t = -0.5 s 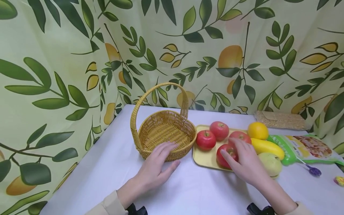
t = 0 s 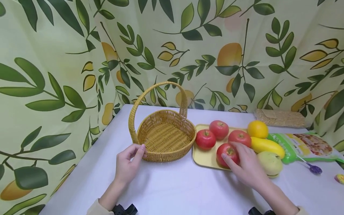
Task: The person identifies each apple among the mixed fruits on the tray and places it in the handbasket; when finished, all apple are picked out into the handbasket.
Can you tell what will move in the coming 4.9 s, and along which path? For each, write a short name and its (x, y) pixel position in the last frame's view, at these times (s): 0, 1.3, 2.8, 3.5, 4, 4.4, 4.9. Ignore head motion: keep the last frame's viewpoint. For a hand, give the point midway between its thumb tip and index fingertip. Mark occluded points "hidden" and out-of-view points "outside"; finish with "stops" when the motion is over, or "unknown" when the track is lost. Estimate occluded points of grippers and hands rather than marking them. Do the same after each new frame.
red apple: (227, 155) (227, 154) (210, 137) (198, 136) (189, 133) (184, 131) (178, 129)
left hand: (145, 151) (140, 144) stops
right hand: (228, 150) (226, 152) (213, 134) (201, 133) (191, 130) (186, 128) (179, 125)

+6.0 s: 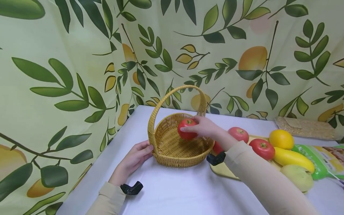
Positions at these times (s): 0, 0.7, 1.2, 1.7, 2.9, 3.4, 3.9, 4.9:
red apple: (218, 148) (218, 148) (218, 148) (218, 148) (218, 148) (218, 148) (218, 148) (235, 145)
right hand: (187, 126) (185, 125) (182, 123) (190, 120) (232, 139) (229, 140) (225, 140) (230, 146)

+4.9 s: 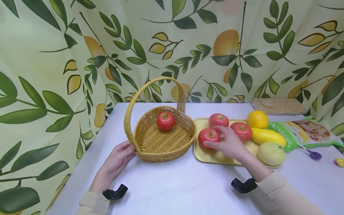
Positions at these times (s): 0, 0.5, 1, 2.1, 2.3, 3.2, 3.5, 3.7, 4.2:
red apple: (209, 139) (209, 140) (208, 140) (209, 134) (209, 130) (198, 126) (194, 127) (192, 127) (186, 126)
right hand: (211, 135) (212, 137) (211, 136) (214, 128) (214, 125) (204, 120) (199, 121) (196, 121) (190, 121)

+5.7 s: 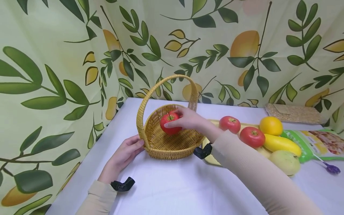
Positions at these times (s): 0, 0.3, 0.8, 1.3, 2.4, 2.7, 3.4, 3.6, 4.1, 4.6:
red apple: (171, 123) (165, 123) (159, 128) stops
red apple: (252, 137) (252, 137) (252, 137) (252, 137) (252, 137) (252, 137) (252, 137) (252, 137) (250, 138) (242, 143)
right hand: (170, 120) (163, 121) (158, 124) (160, 124) (181, 125) (201, 133) (236, 127) (246, 124) (246, 129) (246, 132)

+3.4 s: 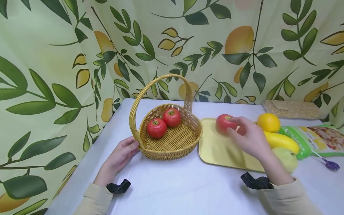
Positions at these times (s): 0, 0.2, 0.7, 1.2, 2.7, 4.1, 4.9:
red apple: (247, 136) (247, 136) (245, 137) (237, 141) (214, 144) (205, 130) (187, 129)
right hand: (232, 125) (242, 122) (242, 127) (241, 130) (216, 142) (208, 127) (188, 125)

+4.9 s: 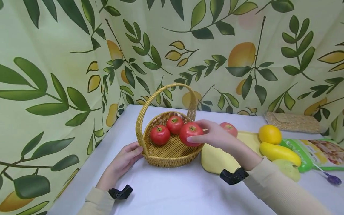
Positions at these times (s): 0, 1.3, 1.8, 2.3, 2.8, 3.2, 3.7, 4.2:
red apple: (191, 135) (180, 144) (173, 147) (170, 149) stops
right hand: (192, 132) (180, 141) (173, 144) (169, 149) (168, 147) (169, 147) (181, 144) (200, 140)

